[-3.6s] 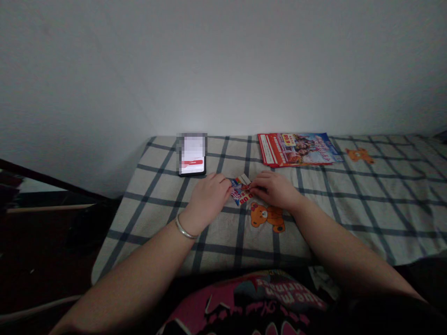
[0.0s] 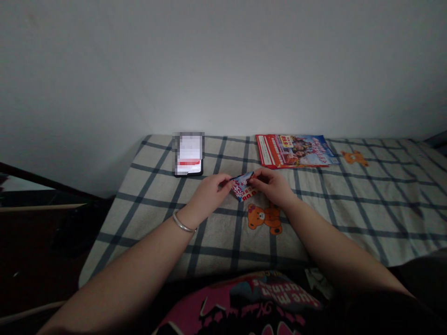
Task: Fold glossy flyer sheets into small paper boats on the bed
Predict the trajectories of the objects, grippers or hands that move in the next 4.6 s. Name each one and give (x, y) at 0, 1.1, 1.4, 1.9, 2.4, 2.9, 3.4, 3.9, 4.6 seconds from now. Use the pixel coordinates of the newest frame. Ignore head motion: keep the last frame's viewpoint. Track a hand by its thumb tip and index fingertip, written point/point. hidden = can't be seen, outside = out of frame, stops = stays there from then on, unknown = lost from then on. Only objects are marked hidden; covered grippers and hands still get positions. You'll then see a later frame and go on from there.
left hand: (232, 183)/(235, 184) (232, 183)/(235, 174) (233, 183)/(234, 179) (230, 185)/(228, 186) (229, 185)/(224, 187) (233, 186)/(229, 188) (231, 182)/(229, 184) (231, 183)/(237, 176) (235, 182)/(239, 173)
right hand: (248, 181)/(249, 182) (247, 177)/(245, 173) (246, 179)/(248, 177) (250, 185)/(249, 185) (255, 185)/(257, 188) (246, 178)/(247, 181) (245, 177)/(248, 180) stops

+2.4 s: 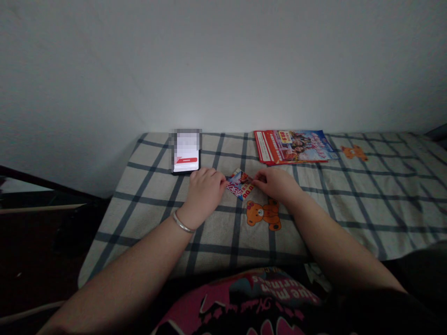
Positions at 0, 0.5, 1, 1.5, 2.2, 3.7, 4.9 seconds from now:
left hand: (227, 182)/(223, 185) (232, 183)/(227, 185) (230, 179)/(227, 181) (230, 180)/(235, 173) (233, 179)/(238, 170) stops
right hand: (253, 182)/(256, 185) (244, 175)/(245, 178) (243, 174)/(246, 177) (244, 175)/(245, 174) (244, 177)/(248, 174) (256, 176)/(257, 178) (250, 186)/(245, 186)

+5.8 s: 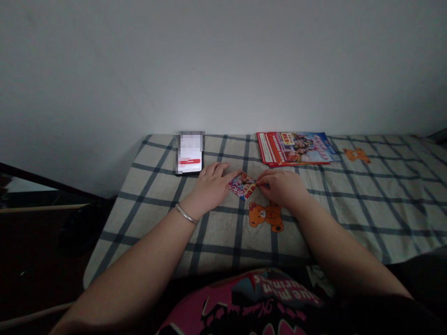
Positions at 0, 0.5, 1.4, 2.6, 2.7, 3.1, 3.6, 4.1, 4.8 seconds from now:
small folded glossy flyer: (242, 185) (243, 186) (241, 187) (253, 171) (248, 175) (242, 183) (242, 191) (244, 187) (243, 183)
left hand: (227, 182)/(239, 171) (227, 182)/(239, 171) (234, 183)/(236, 183) (233, 178)/(236, 163) (236, 181)/(242, 168) (234, 176)/(235, 177) (234, 182)/(237, 182) (236, 195)/(239, 187) (234, 188)/(231, 189)
right hand: (261, 185)/(256, 186) (257, 184)/(261, 186) (248, 186)/(248, 177) (258, 175)/(258, 177) (254, 178)/(254, 180) (245, 195)/(242, 186) (249, 183)/(243, 177) (251, 180)/(248, 180) (254, 190)/(247, 186)

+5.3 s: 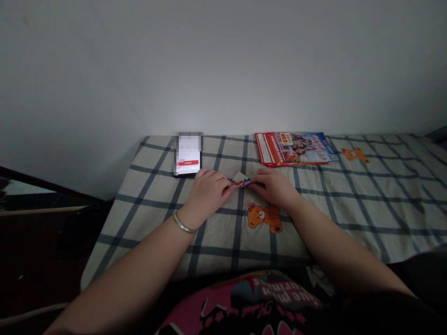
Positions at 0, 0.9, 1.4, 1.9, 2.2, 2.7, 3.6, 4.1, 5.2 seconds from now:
left hand: (234, 186)/(228, 189) (233, 181)/(229, 182) (235, 182)/(234, 178) (236, 182)/(234, 178) (235, 182)/(235, 178) (234, 181)/(233, 178) (228, 182)/(227, 182) (231, 185)/(228, 188) (233, 189)/(228, 192)
right hand: (250, 185)/(250, 187) (247, 179)/(244, 176) (245, 184)/(243, 177) (244, 183)/(242, 176) (247, 181)/(242, 175) (249, 179)/(243, 175) (250, 180)/(244, 175) (246, 188)/(247, 188) (244, 186)/(247, 189)

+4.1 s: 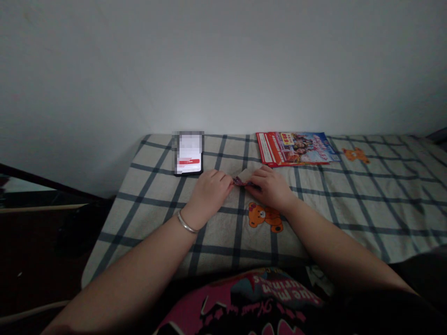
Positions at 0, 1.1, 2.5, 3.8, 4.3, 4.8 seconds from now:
left hand: (231, 185)/(229, 187) (234, 189)/(229, 191) (234, 189)/(240, 180) (242, 186)/(239, 184) stops
right hand: (247, 187)/(248, 187) (245, 185)/(248, 188) (245, 180)/(247, 177) (260, 187)/(260, 187) (260, 182)/(258, 185) (251, 180)/(261, 185)

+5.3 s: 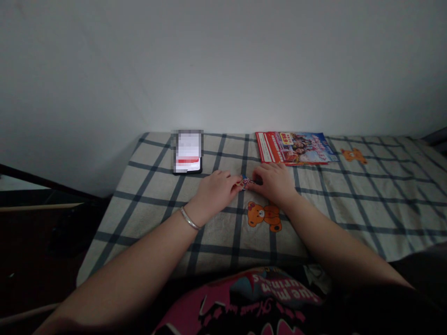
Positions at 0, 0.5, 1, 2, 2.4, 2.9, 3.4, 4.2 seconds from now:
left hand: (240, 187)/(239, 182) (236, 187)/(240, 180) (230, 188)/(241, 178) (229, 191)/(240, 178) (234, 190)/(240, 181) (234, 186)/(232, 185) (237, 184)/(235, 186) (234, 182)/(232, 182)
right hand: (246, 186)/(257, 182) (242, 186)/(254, 182) (248, 187)/(254, 181) (260, 186)/(259, 179) (247, 193)/(245, 184) (246, 183)/(244, 183) (245, 185)/(244, 188) (248, 183)/(249, 184)

